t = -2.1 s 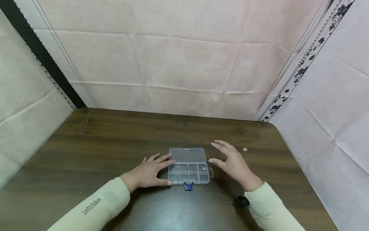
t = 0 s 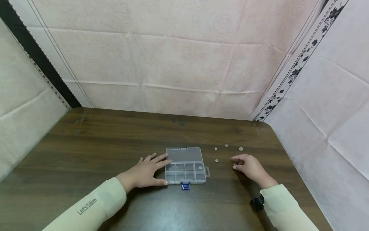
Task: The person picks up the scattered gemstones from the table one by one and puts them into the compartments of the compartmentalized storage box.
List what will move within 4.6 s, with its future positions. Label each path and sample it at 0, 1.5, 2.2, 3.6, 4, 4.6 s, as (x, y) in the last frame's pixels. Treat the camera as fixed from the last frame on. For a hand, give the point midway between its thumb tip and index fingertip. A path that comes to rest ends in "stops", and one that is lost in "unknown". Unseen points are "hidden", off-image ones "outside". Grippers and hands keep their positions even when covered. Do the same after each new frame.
small yellowish gemstone: (235, 164) (232, 161) (226, 157) (206, 152) (198, 152) (186, 156)
right hand: (231, 164) (230, 162) (225, 156) (204, 152) (197, 153) (186, 157)

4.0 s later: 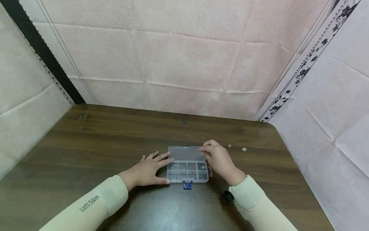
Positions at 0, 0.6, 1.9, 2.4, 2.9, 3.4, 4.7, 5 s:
small yellowish gemstone: (201, 151) (189, 156) (172, 164) (172, 165) hidden hidden (173, 167) (173, 167)
right hand: (199, 152) (189, 156) (172, 165) (170, 167) (169, 167) (169, 164) (198, 155) (203, 153)

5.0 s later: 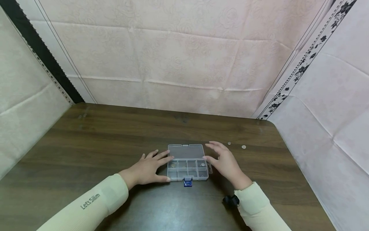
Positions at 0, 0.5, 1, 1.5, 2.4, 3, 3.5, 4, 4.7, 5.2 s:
round pale gemstone: (219, 158) (219, 158) (219, 158) (219, 158) (219, 158) (219, 158) (215, 155) (210, 154) (207, 162) (206, 167)
right hand: (203, 151) (210, 150) (214, 152) (215, 156) (215, 158) (215, 158) (213, 156) (209, 156) (206, 163) (204, 169)

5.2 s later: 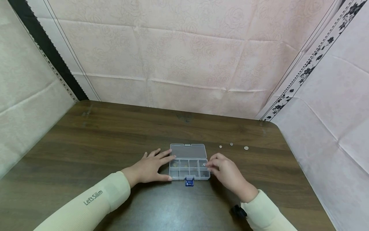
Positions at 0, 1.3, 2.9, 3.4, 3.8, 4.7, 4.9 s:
round pale gemstone: (208, 167) (203, 171) stops
right hand: (206, 169) (201, 173) (209, 155) (215, 148) stops

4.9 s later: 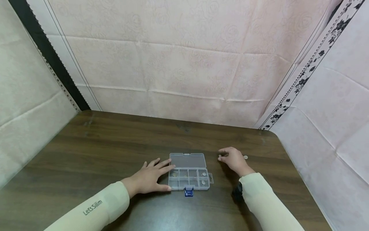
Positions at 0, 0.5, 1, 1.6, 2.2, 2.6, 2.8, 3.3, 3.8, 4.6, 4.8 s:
tiny white gemstone: (220, 156) (220, 156) (220, 156) (219, 155) (217, 154) (215, 153) (213, 154) (209, 159) (208, 163) (203, 175) (201, 177)
right hand: (218, 156) (217, 157) (217, 156) (217, 156) (217, 155) (214, 155) (213, 156) (209, 160) (208, 165) (202, 176) (200, 178)

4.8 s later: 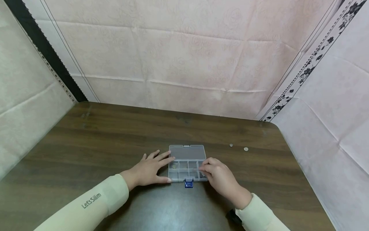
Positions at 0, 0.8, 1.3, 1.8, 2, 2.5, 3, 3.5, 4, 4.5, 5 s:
tiny white gemstone: (201, 170) (195, 172) (194, 173) (194, 175) stops
right hand: (199, 172) (194, 174) (192, 175) (191, 171) (194, 167) (204, 160) (210, 155) (214, 150) (219, 146) (225, 144) (227, 144)

